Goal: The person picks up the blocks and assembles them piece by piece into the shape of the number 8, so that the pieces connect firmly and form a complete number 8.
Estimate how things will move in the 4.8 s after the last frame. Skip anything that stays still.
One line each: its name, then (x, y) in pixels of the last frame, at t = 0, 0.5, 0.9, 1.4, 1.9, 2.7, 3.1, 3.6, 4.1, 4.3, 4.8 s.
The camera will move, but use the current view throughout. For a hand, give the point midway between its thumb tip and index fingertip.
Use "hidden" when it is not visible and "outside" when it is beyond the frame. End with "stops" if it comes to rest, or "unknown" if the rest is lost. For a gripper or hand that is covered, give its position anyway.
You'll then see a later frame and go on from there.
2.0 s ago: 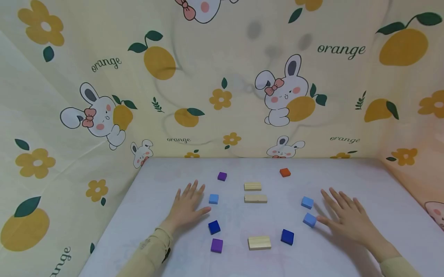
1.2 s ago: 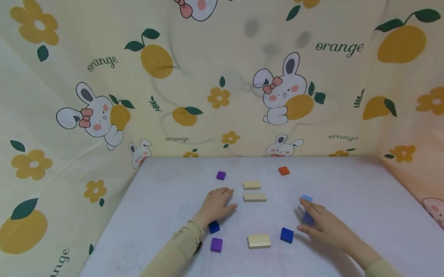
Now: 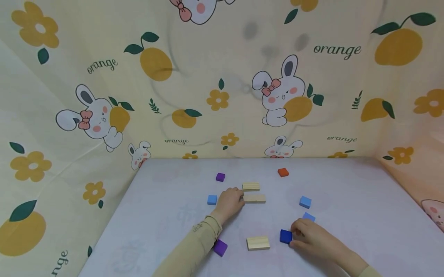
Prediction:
long wooden block: (255, 199) (255, 199) (255, 201) (255, 206) stops
dark blue square block: (286, 236) (286, 237) (284, 232) (279, 225) (274, 220) stops
left hand: (247, 199) (247, 201) (248, 202) (248, 206) stops
right hand: (293, 238) (292, 238) (291, 234) (287, 226) (281, 221) (280, 218) (281, 217) (280, 216) (296, 205) (307, 201) (316, 204)

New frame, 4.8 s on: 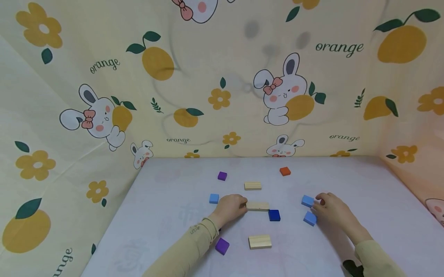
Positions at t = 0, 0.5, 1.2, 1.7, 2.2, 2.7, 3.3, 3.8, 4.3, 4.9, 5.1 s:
light blue square block: (307, 202) (307, 201) (301, 199) (290, 198) (279, 198) (274, 198) stops
right hand: (318, 203) (317, 203) (310, 201) (298, 199) (288, 198) (282, 198) (280, 200) stops

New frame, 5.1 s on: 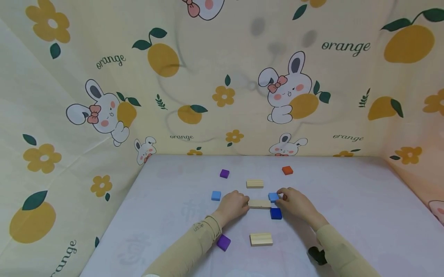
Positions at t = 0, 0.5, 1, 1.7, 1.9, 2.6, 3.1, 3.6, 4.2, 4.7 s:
light blue square block: (216, 195) (216, 195) (216, 195) (216, 195) (216, 195) (216, 195) (216, 195) (216, 196) (221, 196) (233, 196)
left hand: (251, 205) (252, 205) (251, 205) (251, 205) (252, 206) (237, 198) (218, 196) (217, 195) (222, 196) (234, 196)
right hand: (281, 199) (281, 200) (281, 213) stops

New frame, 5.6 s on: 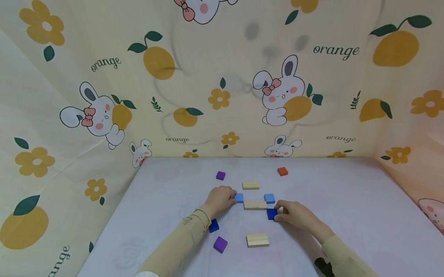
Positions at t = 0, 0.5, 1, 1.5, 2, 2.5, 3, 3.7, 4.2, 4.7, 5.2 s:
dark blue square block: (214, 225) (214, 225) (214, 225) (214, 225) (214, 225) (214, 225) (214, 225) (213, 225) (217, 224) (229, 220) (240, 216)
left hand: (240, 198) (241, 199) (240, 199) (240, 200) (240, 200) (238, 202) (225, 213) (213, 227) (217, 225) (230, 221) (240, 217)

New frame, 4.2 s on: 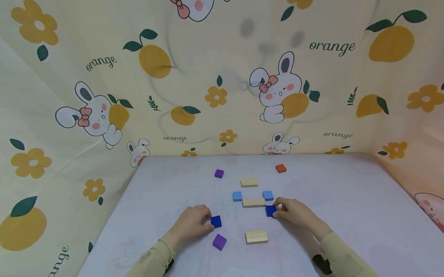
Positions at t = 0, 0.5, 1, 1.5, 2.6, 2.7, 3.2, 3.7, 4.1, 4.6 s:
dark blue square block: (216, 222) (228, 218) (239, 214) stops
left hand: (216, 223) (228, 219) (239, 215) (241, 213) stops
right hand: (277, 211) (277, 211) (277, 212) (277, 212) (277, 212) (277, 212) (277, 211) (277, 210) (280, 208) (296, 204)

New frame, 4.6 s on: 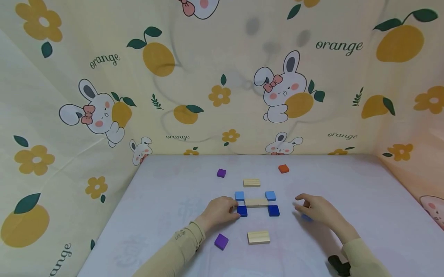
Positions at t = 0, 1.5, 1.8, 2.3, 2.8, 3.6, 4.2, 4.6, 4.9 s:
light blue square block: (307, 218) (305, 217) (300, 218) (289, 220) (281, 222) (276, 221) stops
right hand: (299, 204) (311, 216) (307, 218) (296, 220) (289, 223) (283, 223) stops

